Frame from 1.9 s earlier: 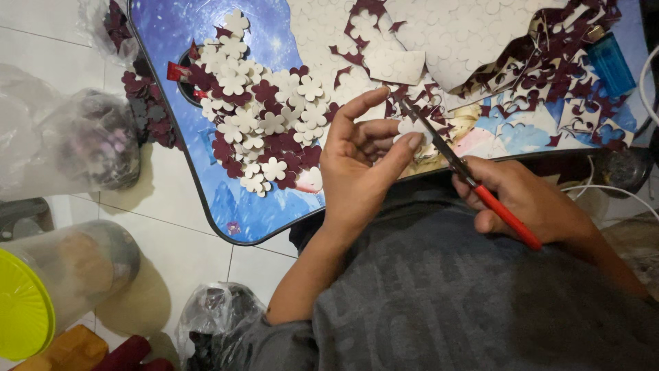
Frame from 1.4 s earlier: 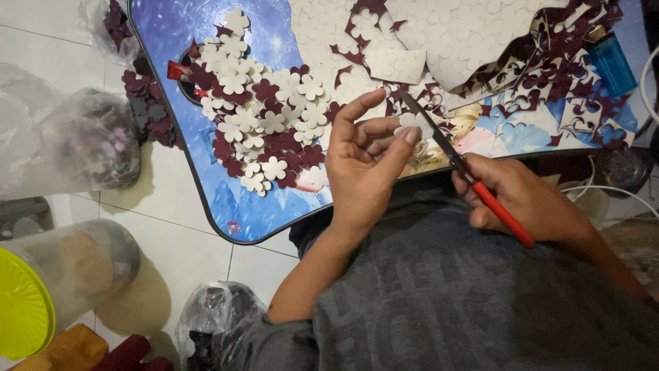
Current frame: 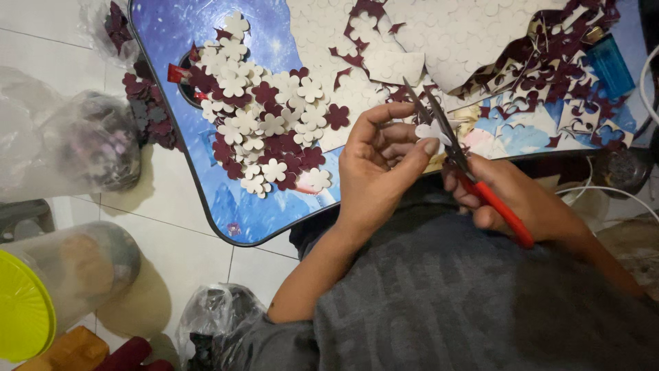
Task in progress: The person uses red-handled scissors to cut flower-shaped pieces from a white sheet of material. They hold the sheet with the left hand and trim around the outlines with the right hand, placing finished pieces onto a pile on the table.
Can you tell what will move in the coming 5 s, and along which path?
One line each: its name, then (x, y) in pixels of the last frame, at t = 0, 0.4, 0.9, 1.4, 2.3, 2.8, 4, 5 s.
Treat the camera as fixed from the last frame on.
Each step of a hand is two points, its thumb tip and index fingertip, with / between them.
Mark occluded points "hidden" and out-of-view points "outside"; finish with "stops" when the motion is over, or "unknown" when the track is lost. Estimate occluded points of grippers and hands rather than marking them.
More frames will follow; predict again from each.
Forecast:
small white flower cutout: (432, 135) (448, 131) (448, 130) (445, 131) (438, 143) (412, 146) (417, 147) (412, 146)
left hand: (429, 146)/(409, 110) (443, 145)/(431, 122) (444, 143)/(433, 122) (434, 136)/(427, 117) (428, 147)/(417, 117) (409, 141)/(395, 112) (426, 152)/(398, 103) (420, 156)/(381, 86)
right hand: (484, 219)/(448, 188) (494, 215)/(445, 183) (488, 214)/(442, 175) (482, 217)/(443, 180) (491, 219)/(452, 190) (484, 222)/(463, 199) (471, 227)/(448, 187) (476, 231)/(465, 199)

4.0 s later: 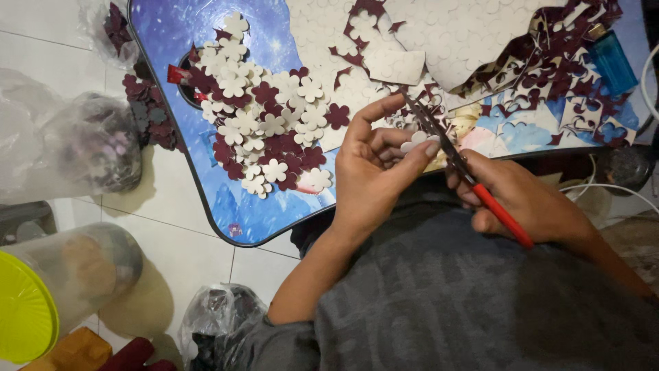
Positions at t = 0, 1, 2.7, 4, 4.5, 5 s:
red-handled scissors: (466, 175) (466, 174) (469, 176) (435, 169) (484, 134) (434, 168)
small white flower cutout: (420, 144) (415, 144) (391, 130) hidden (358, 54) (344, 131)
left hand: (429, 149)/(400, 100) (423, 153)/(383, 84) (398, 135)/(376, 74) unknown
right hand: (474, 224)/(451, 185) (480, 227)/(468, 196) (473, 229)/(470, 187) (435, 228)/(425, 172) (478, 197)/(449, 156) (433, 213)/(416, 182)

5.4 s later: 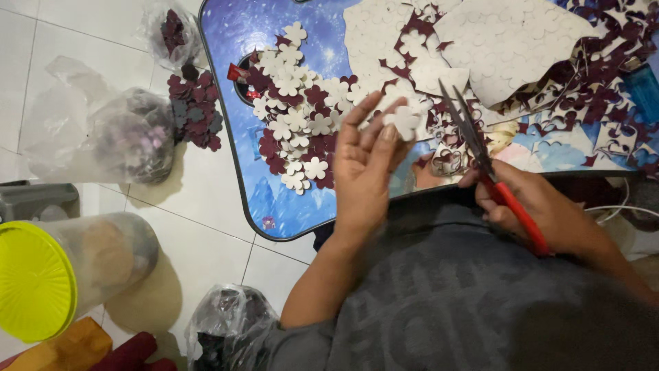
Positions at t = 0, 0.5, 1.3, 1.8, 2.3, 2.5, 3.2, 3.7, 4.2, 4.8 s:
red-handled scissors: (488, 174) (560, 149) (503, 170) (494, 176) (499, 180) (499, 179) (503, 179) (495, 179) (495, 181) (499, 176)
small rectangular piece of white sheet: (441, 78) (441, 78) (436, 95) (463, 117) (468, 117) (467, 117) (477, 127) (469, 131) (466, 133) (483, 136)
left hand: (381, 128)/(370, 93) (437, 88)/(449, 48) (433, 113)/(424, 77) (452, 141)/(444, 119) (450, 141)/(443, 118) (452, 140)/(444, 116) (460, 148)/(450, 114) (445, 145)/(430, 109) (437, 141)/(417, 103) (467, 154)/(444, 108)
right hand: (485, 213)/(470, 184) (540, 182)/(525, 162) (505, 217)/(474, 182) (509, 218)/(464, 173) (525, 218)/(482, 204) (524, 216)/(476, 199) (523, 220)/(482, 198) (521, 224)/(500, 211) (518, 227)/(503, 213) (525, 219)/(470, 181)

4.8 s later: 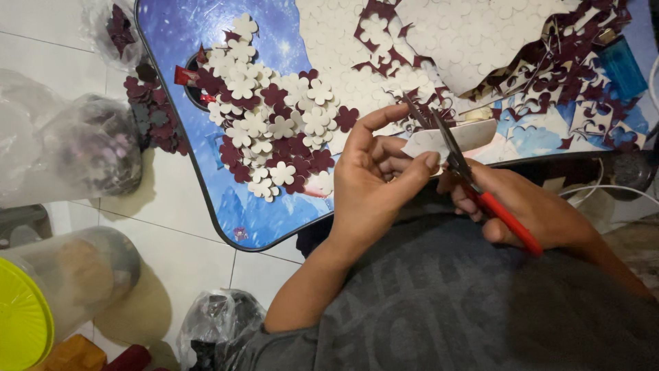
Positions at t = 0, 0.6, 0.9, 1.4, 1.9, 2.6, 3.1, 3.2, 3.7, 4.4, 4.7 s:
small rectangular piece of white sheet: (447, 140) (443, 142) (439, 143) (430, 143) (440, 131) (445, 129) (444, 124) (442, 125) (443, 138) (440, 146) (434, 147)
left hand: (430, 161)/(404, 110) (423, 159)/(393, 103) (414, 155)/(384, 101) (402, 145)/(371, 94) (424, 152)/(419, 135) (424, 147)/(424, 138) (435, 148)/(433, 141) (433, 148)/(432, 141) (429, 147)/(428, 138) (428, 154)/(421, 135) (415, 152)/(415, 132)
right hand: (491, 231)/(440, 181) (496, 227)/(460, 204) (495, 228)/(468, 211) (486, 233)/(472, 213) (496, 220)/(441, 197) (497, 219)/(443, 195) (489, 219)/(448, 197) (488, 219)/(448, 197) (488, 220)/(440, 187) (502, 222)/(448, 199) (502, 226)/(459, 205)

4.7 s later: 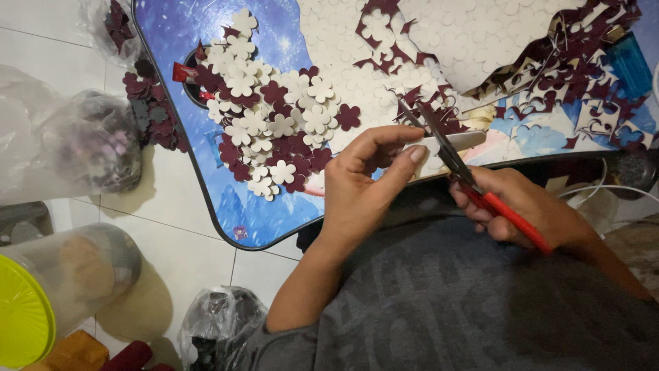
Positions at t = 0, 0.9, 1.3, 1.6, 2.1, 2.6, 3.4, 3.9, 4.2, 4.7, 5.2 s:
small rectangular piece of white sheet: (437, 148) (423, 139) (423, 139) (420, 137) (414, 136) (405, 138) (437, 139) (434, 139) (442, 152) (437, 152) (425, 150)
left hand: (418, 153)/(418, 133) (429, 150)/(410, 114) (431, 151)/(412, 115) (424, 149)/(402, 110) (411, 145)/(388, 108) (401, 139)/(376, 106) (441, 154)/(429, 126) (433, 143)/(423, 122) (440, 153)/(432, 133) (433, 154)/(424, 130) (417, 152)/(406, 126)
right hand: (505, 228)/(461, 206) (494, 220)/(438, 186) (495, 222)/(449, 194) (495, 222)/(461, 202) (491, 226)/(470, 208) (480, 231)/(474, 209) (494, 218)/(440, 190) (484, 216)/(448, 195) (499, 217)/(438, 179) (504, 218)/(449, 194) (496, 223)/(459, 204)

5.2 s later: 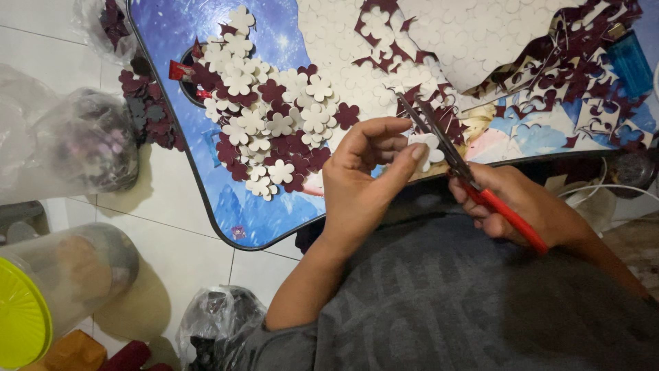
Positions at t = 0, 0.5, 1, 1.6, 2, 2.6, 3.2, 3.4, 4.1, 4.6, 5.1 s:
small rectangular piece of white sheet: (425, 150) (412, 147) (423, 138) (425, 138) (416, 139) (423, 139) (424, 140) (424, 140) (436, 139) (442, 135) (444, 134)
left hand: (418, 153)/(406, 126) (398, 141)/(384, 115) (422, 147)/(406, 113) (424, 148)/(411, 116) (413, 144)/(395, 110) (424, 151)/(400, 107) (418, 150)/(383, 96) (411, 148)/(379, 96) (436, 152)/(420, 130) (441, 146)/(430, 134) (444, 147)/(433, 137)
right hand: (496, 224)/(459, 204) (490, 228)/(472, 209) (495, 220)/(442, 188) (501, 221)/(452, 195) (491, 224)/(465, 204) (485, 227)/(451, 194) (490, 230)/(468, 207) (490, 231)/(473, 209) (497, 221)/(436, 183) (495, 219)/(433, 171) (484, 217)/(436, 175)

